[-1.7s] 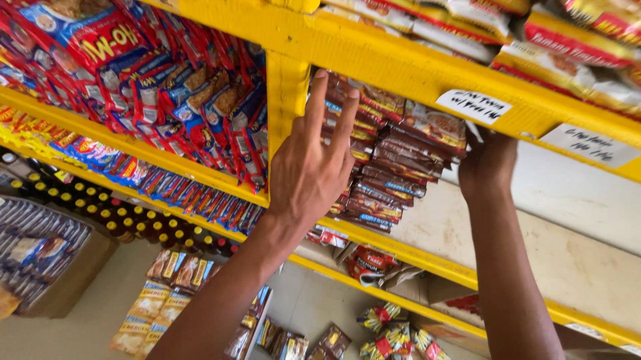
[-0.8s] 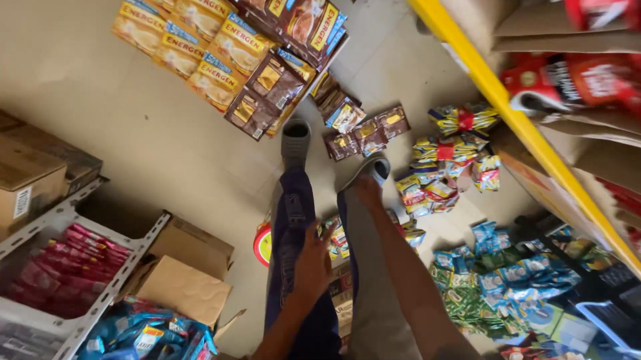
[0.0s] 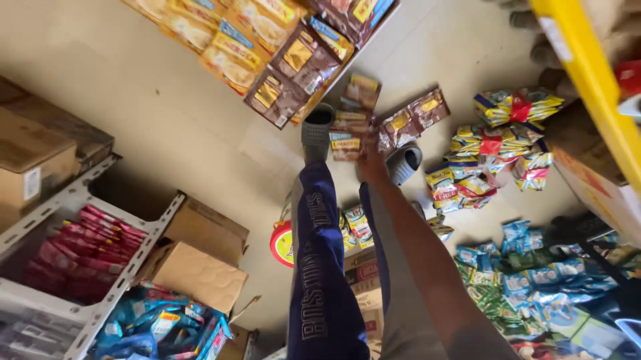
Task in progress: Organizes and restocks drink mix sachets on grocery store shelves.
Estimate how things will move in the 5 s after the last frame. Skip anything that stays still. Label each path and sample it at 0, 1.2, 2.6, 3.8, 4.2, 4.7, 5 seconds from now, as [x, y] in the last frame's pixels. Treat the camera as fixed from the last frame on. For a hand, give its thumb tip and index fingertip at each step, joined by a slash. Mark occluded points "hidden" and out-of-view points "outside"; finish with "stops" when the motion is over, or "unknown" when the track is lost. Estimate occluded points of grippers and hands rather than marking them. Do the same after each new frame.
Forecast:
left hand: [261, 354]/[270, 337] outside unknown

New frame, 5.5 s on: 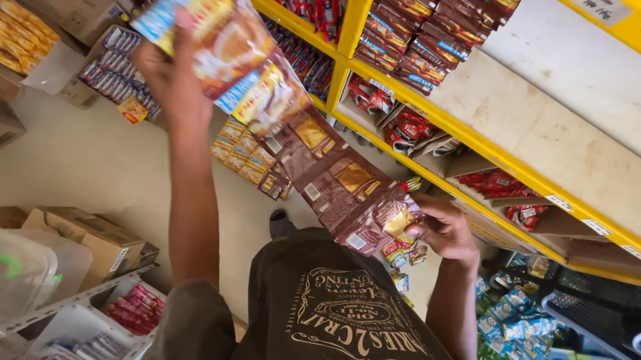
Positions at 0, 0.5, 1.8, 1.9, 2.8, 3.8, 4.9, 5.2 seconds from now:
brown Energen chocolate sachet strip: [290, 125] [368, 155] [369, 173] [368, 172] [345, 168] [372, 195] [296, 139] [310, 168]
left hand: [183, 21]/[192, 23] [346, 132]/[354, 125] [356, 176]/[357, 140] [346, 168]/[344, 133] [303, 148]/[317, 126] [362, 208]/[359, 170] [247, 111]/[222, 88] [275, 132]/[258, 113]
right hand: [407, 233]/[402, 215] [404, 189]/[402, 174] [416, 163]/[407, 149] [420, 159]/[406, 155] [377, 205]/[366, 195] [382, 183]/[389, 175] [369, 221]/[365, 202] [390, 235]/[382, 208]

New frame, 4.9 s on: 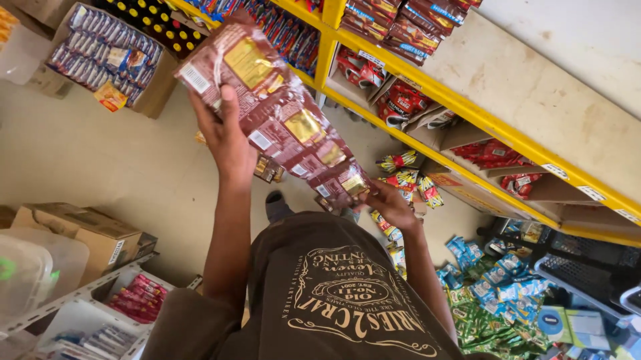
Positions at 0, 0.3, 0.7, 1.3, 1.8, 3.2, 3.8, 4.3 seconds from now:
brown Energen chocolate sachet strip: [280, 120] [297, 150] [329, 162] [340, 174] [342, 184] [399, 158] [385, 145] [451, 95]
left hand: [224, 93]/[197, 69] [258, 114]/[239, 94] [314, 155]/[297, 128] [324, 154]/[323, 137] [328, 157]/[330, 150] [378, 161]/[376, 127] [372, 162]/[375, 107] [413, 116]/[428, 68]
right hand: [361, 200]/[357, 181] [381, 214]/[372, 188] [359, 149]/[347, 140] [372, 146]/[381, 120] [345, 205]/[353, 183] [406, 176]/[410, 158] [391, 158]/[402, 141] [461, 111]/[477, 92]

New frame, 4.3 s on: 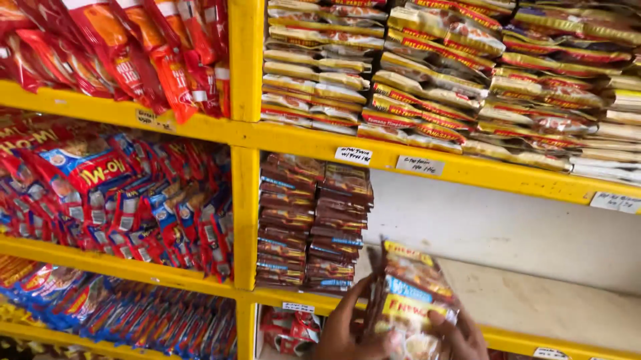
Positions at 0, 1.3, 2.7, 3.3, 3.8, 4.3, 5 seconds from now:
brown Energen chocolate sachet strip: [413, 300] [362, 168] [353, 193] hidden hidden hidden hidden
left hand: [392, 338]/[372, 279] [341, 195]/[353, 164] [314, 207]/[300, 177] outside outside outside outside
right hand: [435, 316]/[433, 291] [391, 136]/[375, 136] [367, 229]/[398, 204] outside unknown

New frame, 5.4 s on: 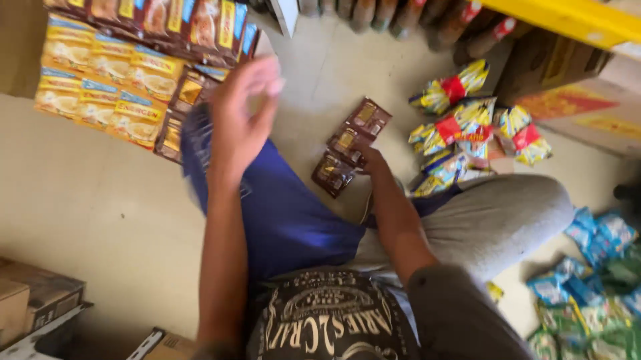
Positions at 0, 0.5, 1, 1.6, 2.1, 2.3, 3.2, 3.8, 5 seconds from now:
brown Energen chocolate sachet strip: [352, 146] [344, 92] [348, 89] [396, 108] [401, 148] [438, 134] [436, 135] [455, 85] [460, 125]
left hand: [286, 100]/[276, 80] [179, 208]/[180, 204] [288, 141]/[281, 127] [398, 79]/[401, 67] [366, 76]/[380, 80] [341, 124]/[418, 117] [404, 131]/[410, 115] [367, 60]/[374, 42] [398, 107]/[397, 53]
right hand: [354, 145]/[356, 148] [330, 123]/[339, 120] [368, 59]/[356, 58] [474, 51]/[444, 42] [434, 120]/[433, 54] [430, 104]/[411, 74] [449, 123]/[465, 66] [479, 89]/[484, 61] [564, 91]/[542, 70]

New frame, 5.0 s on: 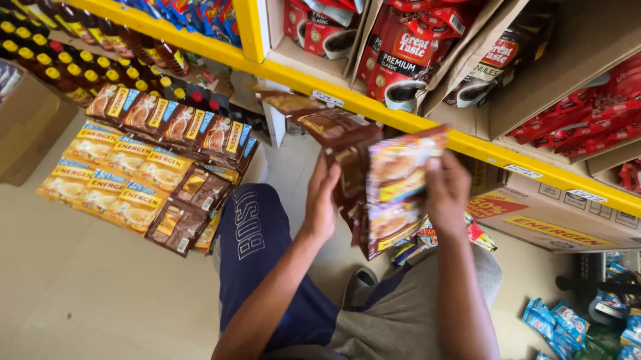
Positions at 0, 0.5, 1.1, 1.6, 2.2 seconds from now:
brown Energen chocolate sachet strip: [376, 175] [368, 169] [378, 159] [384, 174] [456, 168]
left hand: [341, 170]/[338, 140] [378, 177]/[364, 141] [389, 186]/[368, 144] [382, 189]/[369, 148] [364, 205]/[368, 177]
right hand: [432, 161]/[421, 152] [405, 163]/[399, 145] [388, 163]/[399, 143] [393, 184]/[399, 155] [494, 173]/[509, 150]

